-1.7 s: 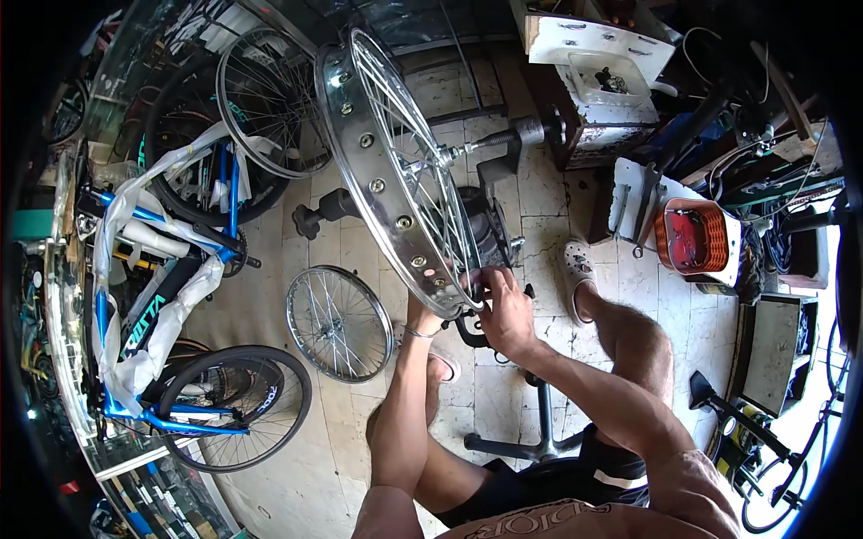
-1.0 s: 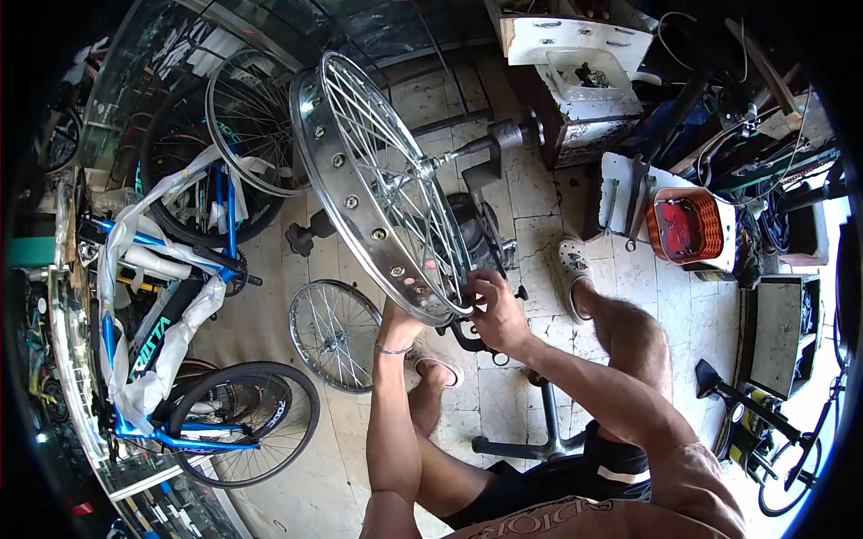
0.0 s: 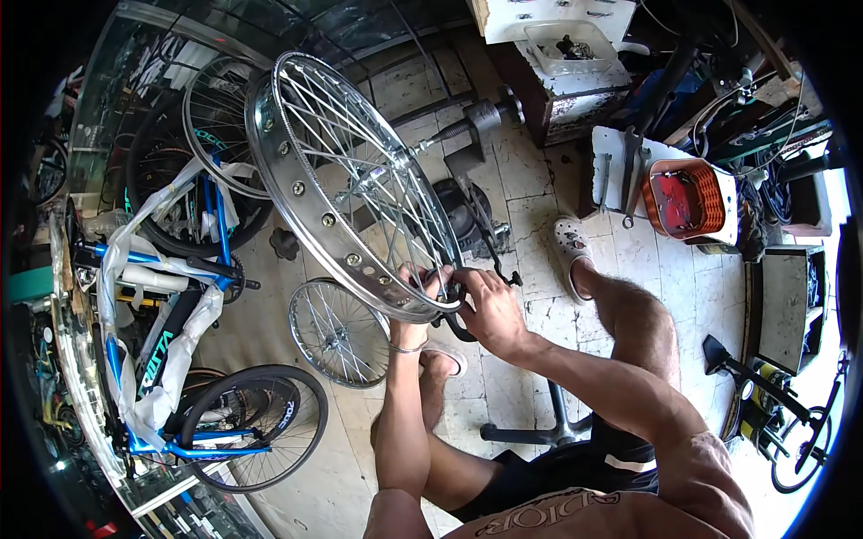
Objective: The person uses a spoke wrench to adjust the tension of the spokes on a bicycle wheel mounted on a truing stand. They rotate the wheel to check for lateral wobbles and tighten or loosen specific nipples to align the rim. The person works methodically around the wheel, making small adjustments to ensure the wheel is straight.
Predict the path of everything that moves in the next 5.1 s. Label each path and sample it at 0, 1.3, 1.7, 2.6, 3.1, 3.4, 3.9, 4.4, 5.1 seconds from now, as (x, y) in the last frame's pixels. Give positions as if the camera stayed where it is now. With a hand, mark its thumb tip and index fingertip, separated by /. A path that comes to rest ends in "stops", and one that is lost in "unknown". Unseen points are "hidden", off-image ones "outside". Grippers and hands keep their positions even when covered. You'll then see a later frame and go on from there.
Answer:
small round metal spoke wrench: (444, 288) (444, 280) (446, 281) stops
left hand: (443, 270)/(427, 284) (440, 281)/(437, 273) (444, 278)/(434, 284) (445, 279)/(441, 264) (441, 281)/(437, 264) (440, 296)/(430, 265) (440, 294)/(428, 268) (449, 291)/(446, 252) (437, 285)/(429, 264)

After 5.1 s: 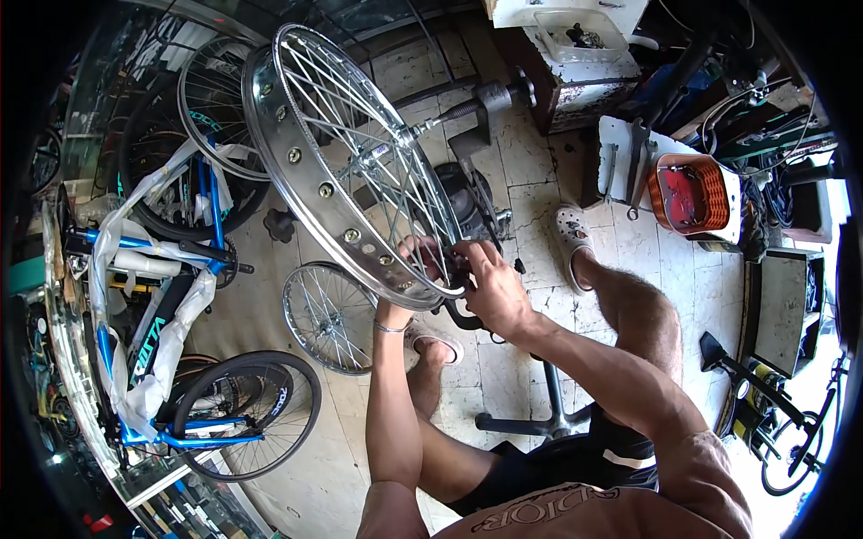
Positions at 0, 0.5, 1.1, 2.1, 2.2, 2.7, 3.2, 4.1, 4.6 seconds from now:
left hand: (439, 270)/(431, 248) (450, 281)/(450, 242) (436, 264)/(429, 248) (440, 267)/(433, 249) (449, 269)/(439, 249) (447, 274)/(442, 248) (443, 268)/(435, 255) (441, 276)/(439, 249) (453, 279)/(449, 248)

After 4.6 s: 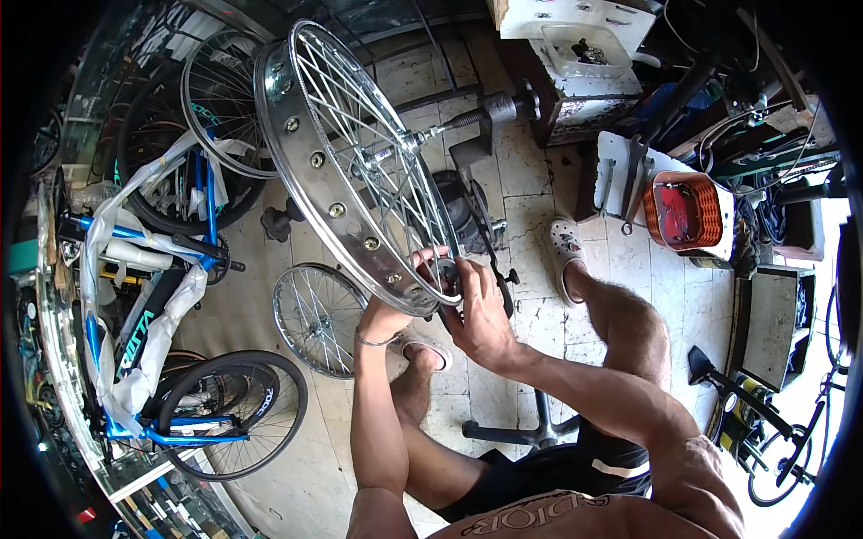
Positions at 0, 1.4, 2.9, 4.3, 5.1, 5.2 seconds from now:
wide chrome spoked wheel: (364, 166) (360, 168) (358, 168) (352, 171) (418, 139) (433, 135)
small round metal spoke wrench: hidden (446, 274) (438, 274) (455, 247) hidden hidden
left hand: (446, 287)/(442, 255) (442, 287)/(434, 265) (427, 287)/(424, 259) (432, 274)/(434, 268) (450, 274)/(452, 273) (454, 281)/(455, 277)
right hand: (454, 307)/(459, 259) (458, 300)/(457, 261) (458, 299)/(449, 261) (456, 300)/(448, 273) (480, 289)/(467, 267) (486, 283)/(474, 262)

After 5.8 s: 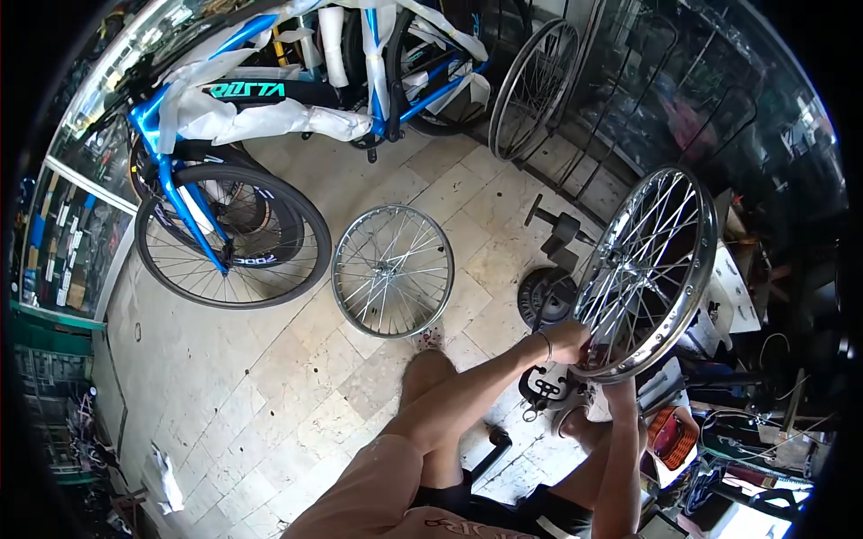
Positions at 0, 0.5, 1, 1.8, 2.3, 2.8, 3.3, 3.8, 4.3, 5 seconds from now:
left hand: (575, 353)/(574, 349) (488, 406)/(476, 392) (349, 426)/(356, 421) (392, 201)/(392, 202) (404, 148)/(400, 140) (396, 144)/(392, 139) (399, 141)/(395, 138) (416, 147)/(413, 144) (431, 192)/(434, 184) (361, 223)/(368, 211)
right hand: (592, 367)/(596, 353) (643, 393)/(638, 378) (523, 353)/(513, 342) (457, 210)/(458, 214) (428, 199)/(444, 184) (430, 204)/(447, 189) (430, 205)/(447, 191) (429, 203)/(446, 187) (450, 204)/(454, 197) (458, 208)/(461, 210)

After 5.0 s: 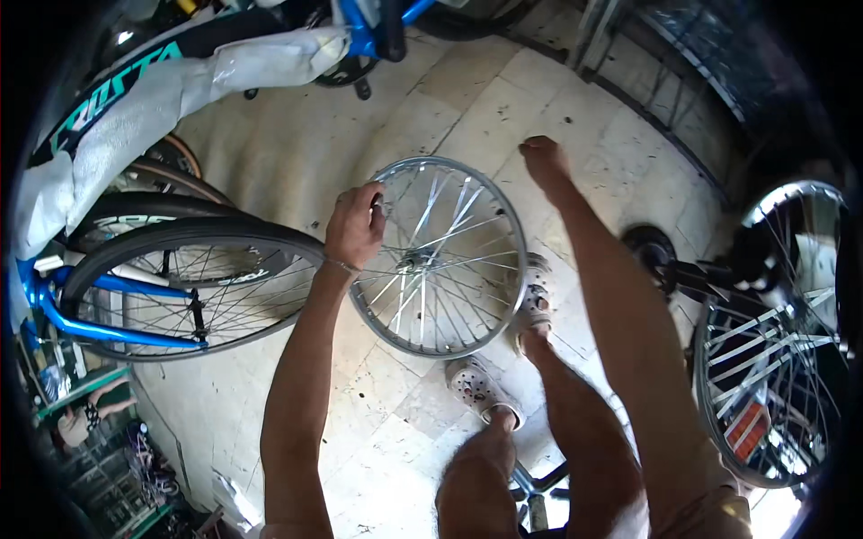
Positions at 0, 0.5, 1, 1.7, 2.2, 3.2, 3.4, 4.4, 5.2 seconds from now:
wide chrome spoked wheel: (779, 330) (779, 330) (779, 330) (786, 287) (788, 289) (747, 267) (741, 263) (684, 215) (779, 284)
small round metal spoke wrench: (379, 203) (473, 460) outside (780, 433) (767, 417) hidden hidden hidden (735, 448)
left hand: (374, 205)/(380, 185) (471, 472)/(468, 443) outside (786, 430)/(796, 412) (775, 413)/(776, 404) (682, 481)/(691, 464) (686, 482)/(692, 466) (640, 382)/(642, 368) (736, 447)/(745, 431)
right hand: (520, 145)/(522, 146) outside (767, 521)/(764, 512) (758, 459)/(759, 446) (750, 480)/(746, 468) (727, 459)/(724, 448) (732, 469)/(723, 458) (689, 411)/(679, 398) (746, 470)/(762, 437)

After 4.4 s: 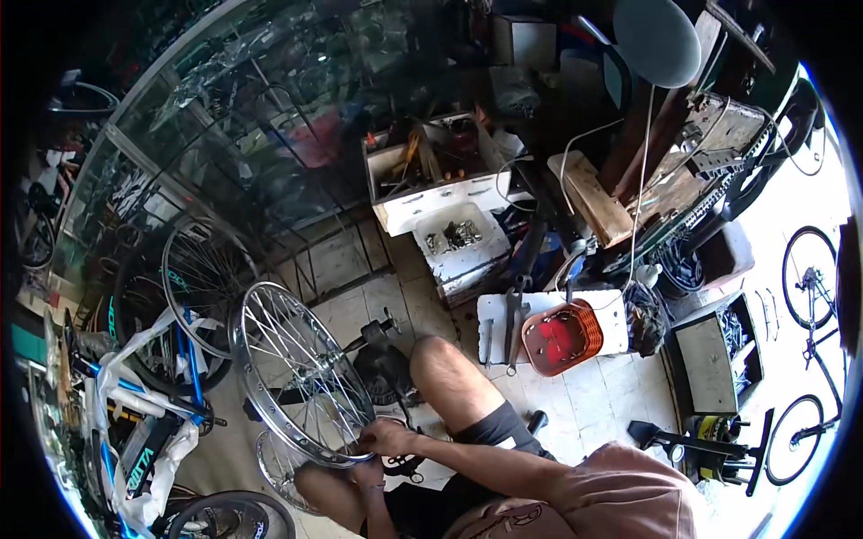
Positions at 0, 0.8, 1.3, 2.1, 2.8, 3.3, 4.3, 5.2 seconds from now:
wide chrome spoked wheel: (305, 375) (306, 367) (301, 374) (302, 372) (292, 380) (284, 385) (291, 380) (300, 370)
left hand: (376, 448)/(366, 443) (334, 454)/(314, 450) (323, 448)/(307, 443) (360, 459)/(350, 454) (360, 471)/(352, 466) (363, 475)/(354, 472) (323, 436)/(312, 433) (306, 391)/(302, 393)
right hand: (363, 448)/(363, 445) (355, 457)/(336, 439) (330, 441)/(315, 430) (354, 448)/(351, 433) (352, 459)/(355, 446) (349, 457)/(353, 451) (329, 441)/(324, 418) (297, 373)/(289, 366)

